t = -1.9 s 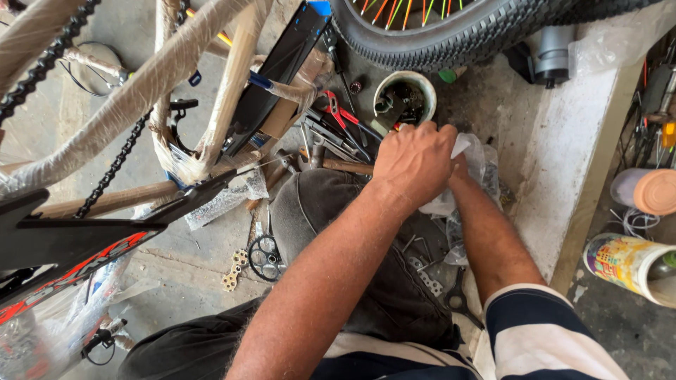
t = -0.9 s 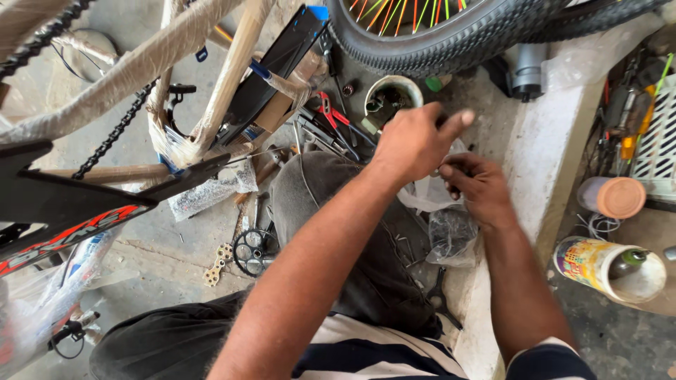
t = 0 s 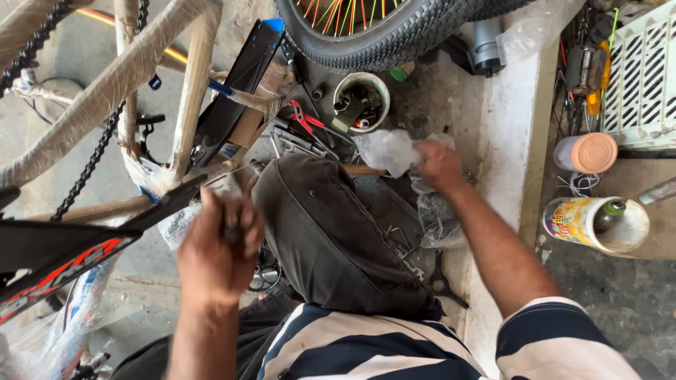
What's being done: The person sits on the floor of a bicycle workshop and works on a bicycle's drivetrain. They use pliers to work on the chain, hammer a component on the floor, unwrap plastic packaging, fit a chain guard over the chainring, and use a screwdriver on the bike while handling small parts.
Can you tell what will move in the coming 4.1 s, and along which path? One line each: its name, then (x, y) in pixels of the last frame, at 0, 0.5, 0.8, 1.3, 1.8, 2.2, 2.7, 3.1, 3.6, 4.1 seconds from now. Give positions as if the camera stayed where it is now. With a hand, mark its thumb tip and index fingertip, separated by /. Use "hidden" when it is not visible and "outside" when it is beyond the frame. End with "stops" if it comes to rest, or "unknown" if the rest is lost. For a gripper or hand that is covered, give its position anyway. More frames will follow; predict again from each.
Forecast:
clear plastic bag: (388, 151) (459, 59) (439, 89) hidden hidden hidden hidden hidden hidden hidden
silver metal washer: hidden (230, 301) (225, 293) (216, 277) (155, 288) (161, 287) (173, 260) (182, 239) (190, 230) hidden
left hand: (201, 195)/(226, 224) (217, 291)/(227, 280) (233, 275)/(242, 260) (209, 277)/(211, 261) (148, 288)/(149, 279) (157, 281)/(157, 271) (169, 263)/(173, 257) (172, 244)/(178, 235) (186, 235)/(185, 221) (205, 248)/(200, 235)
right hand: (416, 164)/(414, 139) (520, 74)/(518, 55) (454, 105)/(465, 82) (236, 248)/(214, 229) (288, 208)/(275, 193) (292, 239)/(287, 219) (292, 195)/(290, 185) (270, 202)/(269, 195) (216, 222)/(212, 216) (205, 246)/(200, 241)

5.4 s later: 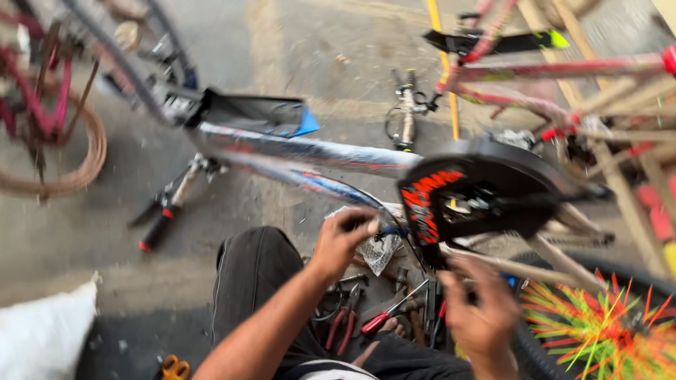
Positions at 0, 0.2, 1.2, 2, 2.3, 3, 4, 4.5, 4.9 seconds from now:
silver metal washer: (375, 225) (392, 189) (450, 222) (466, 234) (471, 235) (470, 242) (473, 240) (478, 245) (473, 240)
black chain guard with red lettering: (481, 195) (481, 195) (473, 201) (480, 218) (479, 220) (479, 223) (472, 223) (484, 227) (475, 221)
left hand: (377, 227)/(378, 217) (384, 192)/(389, 185) (441, 222)/(454, 219) (455, 233)/(471, 231) (460, 233)/(475, 227) (460, 237)/(468, 235) (464, 237)/(479, 231) (467, 240)/(478, 234) (463, 239)/(467, 235)
right hand: (443, 272)/(456, 257) (475, 236)/(492, 221) (496, 221)/(485, 182) (510, 239)/(494, 195) (499, 238)/(487, 194) (504, 244)/(488, 200) (486, 236)/(477, 197) (509, 249)/(493, 202) (491, 240)/(478, 196)

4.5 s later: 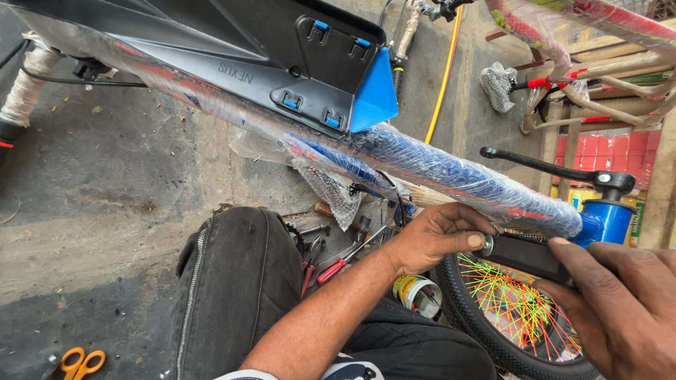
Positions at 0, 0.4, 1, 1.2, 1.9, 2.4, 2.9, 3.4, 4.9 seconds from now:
silver metal washer: (487, 245) (482, 238) (454, 223) (443, 233) hidden hidden hidden hidden hidden
black chain guard with red lettering: (528, 256) (522, 251) (571, 262) (574, 247) (465, 188) (435, 131) (471, 183) (473, 196) (404, 99)
left hand: (478, 238)/(487, 229) (474, 236)/(473, 226) (447, 228)/(447, 213) (439, 226)/(443, 210) (380, 180)/(376, 173) (356, 151)/(361, 142) (383, 172)/(378, 163) (391, 180)/(390, 172) (333, 123)/(340, 113)
right hand: (551, 292)/(561, 243) (540, 283)/(554, 238) (512, 271)/(528, 222) (512, 322)/(513, 282) (460, 379)/outside (450, 369)/(453, 369) (437, 350)/(439, 341) (454, 326)/(458, 324) (445, 366)/(449, 361)

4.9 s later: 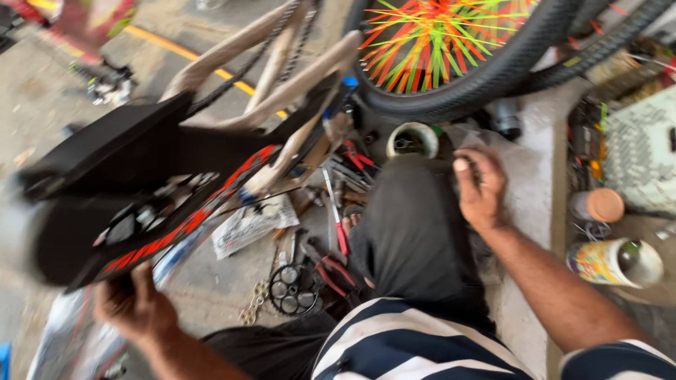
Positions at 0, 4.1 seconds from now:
black chain guard with red lettering: (132, 190) (257, 149)
left hand: (139, 262)/(128, 258) (32, 332)/(42, 338)
right hand: (458, 163)/(459, 155) (420, 288)/(429, 274)

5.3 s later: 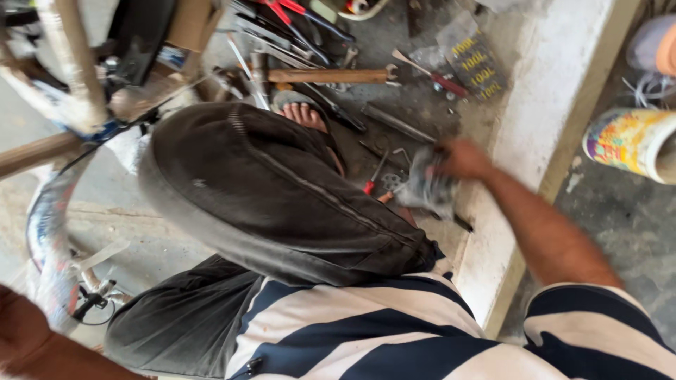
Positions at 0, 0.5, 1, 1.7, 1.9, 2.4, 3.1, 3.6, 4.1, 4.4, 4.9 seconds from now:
plastic packet of black parts: (431, 182) (463, 70) stops
black bracket with screw: hidden hidden (460, 151) (455, 58) (296, 193) (266, 185) (371, 88) (365, 73) (338, 82) (349, 90) (395, 81)
right hand: (422, 172)/(429, 144) (455, 156)/(458, 147) (458, 147)/(463, 146) (494, 38)/(494, 30) (371, 169)/(390, 140) (312, 225)/(316, 204) (387, 99)/(398, 74) (393, 76)/(395, 56) (360, 94)/(368, 78) (384, 108)/(378, 99) (421, 91)/(427, 73)

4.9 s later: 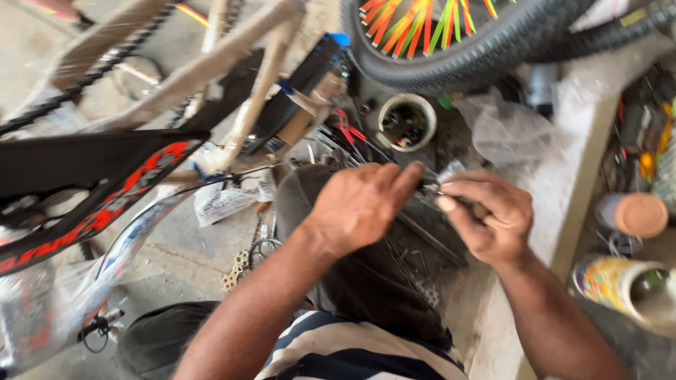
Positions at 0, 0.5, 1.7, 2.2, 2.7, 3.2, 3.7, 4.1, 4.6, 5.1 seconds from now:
silver metal washer: hidden hidden hidden (262, 223) (210, 195) (136, 154) (22, 92) (14, 99) (24, 97) outside
black chain guard with red lettering: (79, 190) (79, 190) (79, 190) (79, 190) (79, 190) (79, 190) (75, 143) (70, 149) (82, 153) (72, 160)
black bracket with screw: (428, 186) (439, 167) hidden hidden hidden hidden hidden hidden hidden hidden
left hand: (398, 198)/(413, 165) (431, 184)/(429, 159) (277, 197)/(282, 188) (260, 226)/(239, 203) (254, 200)/(258, 191) (58, 206)/(3, 204) (64, 137)/outside (60, 140)/outside (43, 135)/outside (52, 141)/(11, 112)
right hand: (444, 197)/(449, 185) (463, 187)/(458, 171) (480, 130)/(479, 123) (278, 221)/(272, 214) (257, 202)/(251, 196) (204, 129)/(185, 114) (21, 88)/(6, 79) (9, 91)/outside (24, 87)/(9, 88) outside

